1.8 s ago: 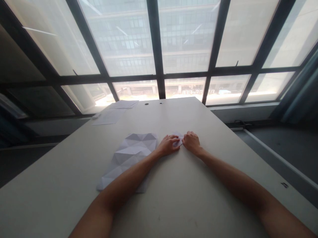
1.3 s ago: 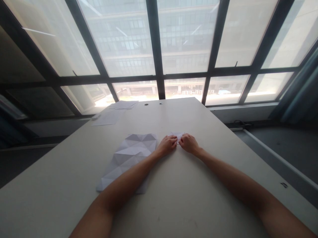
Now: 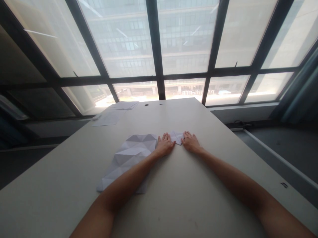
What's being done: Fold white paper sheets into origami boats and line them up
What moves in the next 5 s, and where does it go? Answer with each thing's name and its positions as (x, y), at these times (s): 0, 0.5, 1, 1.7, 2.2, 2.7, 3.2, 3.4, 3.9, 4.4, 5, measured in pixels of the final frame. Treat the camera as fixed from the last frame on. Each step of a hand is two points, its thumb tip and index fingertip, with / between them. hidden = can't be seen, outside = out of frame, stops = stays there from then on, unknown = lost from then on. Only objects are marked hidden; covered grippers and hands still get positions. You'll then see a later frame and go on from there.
white origami paper boat: (177, 138) (177, 138) (177, 139) (177, 138) (177, 136) (177, 134) (178, 132) (178, 133) (178, 138) stops
left hand: (175, 142)/(171, 135) (173, 141)/(172, 137) (174, 141)/(173, 138) (175, 142)/(173, 136) (173, 140)/(173, 132) (173, 137)/(173, 131) (172, 134)/(174, 132) (172, 134)/(174, 133) (176, 144)/(178, 137) stops
right hand: (182, 139)/(182, 133) (182, 139)/(182, 135) (180, 140)/(182, 137) (179, 141)/(185, 136) (181, 136)/(182, 131) (182, 134)/(182, 129) (183, 133)/(182, 132) (182, 134)/(182, 133) (184, 141)/(180, 140) (175, 145)/(175, 136) (174, 143)/(176, 136)

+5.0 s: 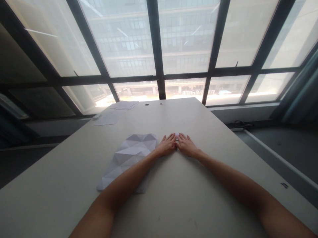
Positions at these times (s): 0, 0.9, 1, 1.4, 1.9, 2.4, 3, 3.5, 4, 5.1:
left hand: (176, 144)/(178, 137) (177, 143)/(172, 135) (177, 143)/(172, 135) (177, 143)/(178, 136) (177, 144)/(178, 136) (178, 144)/(178, 137) (178, 144)/(178, 136) (178, 144)/(178, 136) (177, 144)/(178, 136) (176, 140)/(177, 141)

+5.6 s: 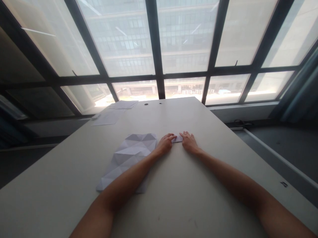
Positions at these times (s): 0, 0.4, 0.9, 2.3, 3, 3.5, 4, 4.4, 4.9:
left hand: (170, 141)/(177, 136) (172, 140)/(177, 137) (176, 141)/(178, 138) (177, 143)/(177, 139) (175, 136)/(176, 138) (171, 136)/(175, 135) (175, 138)/(174, 136) (176, 139)/(175, 133) (179, 140)/(176, 142)
right hand: (183, 138)/(180, 133) (184, 138)/(182, 132) (178, 140)/(180, 134) (178, 141)/(177, 137) (180, 137)/(181, 130) (181, 137)/(176, 135) (179, 141)/(175, 140) (179, 136)/(178, 135) (176, 140)/(181, 142)

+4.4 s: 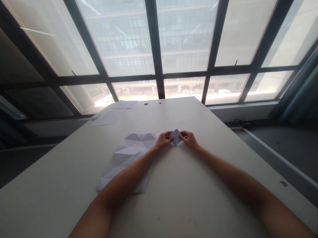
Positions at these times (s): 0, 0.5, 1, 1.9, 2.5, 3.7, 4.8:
white origami paper boat: (176, 138) (176, 142) (175, 137) (175, 138) (175, 140) (176, 147) (177, 147)
left hand: (176, 138)/(175, 132) (179, 140)/(175, 142) (179, 140)/(177, 138) (177, 138)/(176, 140) (178, 140)/(176, 143) stops
right hand: (179, 136)/(178, 135) (176, 140)/(181, 142) (176, 139)/(178, 141) (177, 139)/(180, 142) (178, 135)/(183, 143) (177, 139)/(181, 143) (177, 138)/(180, 142)

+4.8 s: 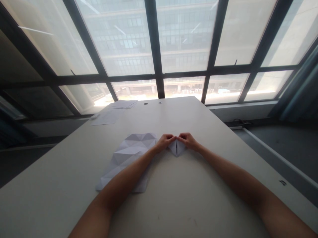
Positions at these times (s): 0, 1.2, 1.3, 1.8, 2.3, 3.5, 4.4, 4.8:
white origami paper boat: (176, 146) (177, 146) (177, 146) (177, 143) (177, 137) (173, 130) (174, 135) (175, 139)
left hand: (178, 137)/(174, 143) (177, 136)/(173, 142) (177, 136)/(172, 142) (175, 134)/(173, 140) (170, 129)/(170, 133) (173, 133)/(172, 131) (176, 137)/(177, 136) (176, 135)/(176, 136)
right hand: (176, 138)/(180, 142) (178, 137)/(181, 140) (178, 136)/(181, 141) (180, 134)/(181, 138) (184, 129)/(185, 134) (184, 128)/(186, 129) (175, 139)/(178, 144) (176, 139)/(178, 144)

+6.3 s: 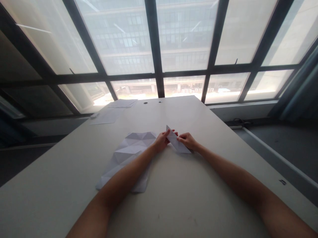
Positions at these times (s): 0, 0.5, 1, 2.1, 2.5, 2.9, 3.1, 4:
white origami paper boat: (176, 141) (170, 135) (167, 133) (175, 138) (175, 136) (178, 133) (179, 133) (178, 135)
left hand: (170, 128)/(174, 131) (170, 130)/(170, 130) (166, 127)/(165, 128) (167, 127)/(169, 129) (174, 131)/(176, 134) (179, 136)/(179, 139) (180, 139)/(180, 140) (179, 136)/(177, 141)
right hand: (177, 139)/(180, 143) (176, 138)/(178, 142) (176, 139)/(180, 144) (176, 138)/(181, 142) (176, 137)/(180, 141) (178, 133)/(179, 137) (180, 132)/(181, 137) (177, 135)/(180, 140)

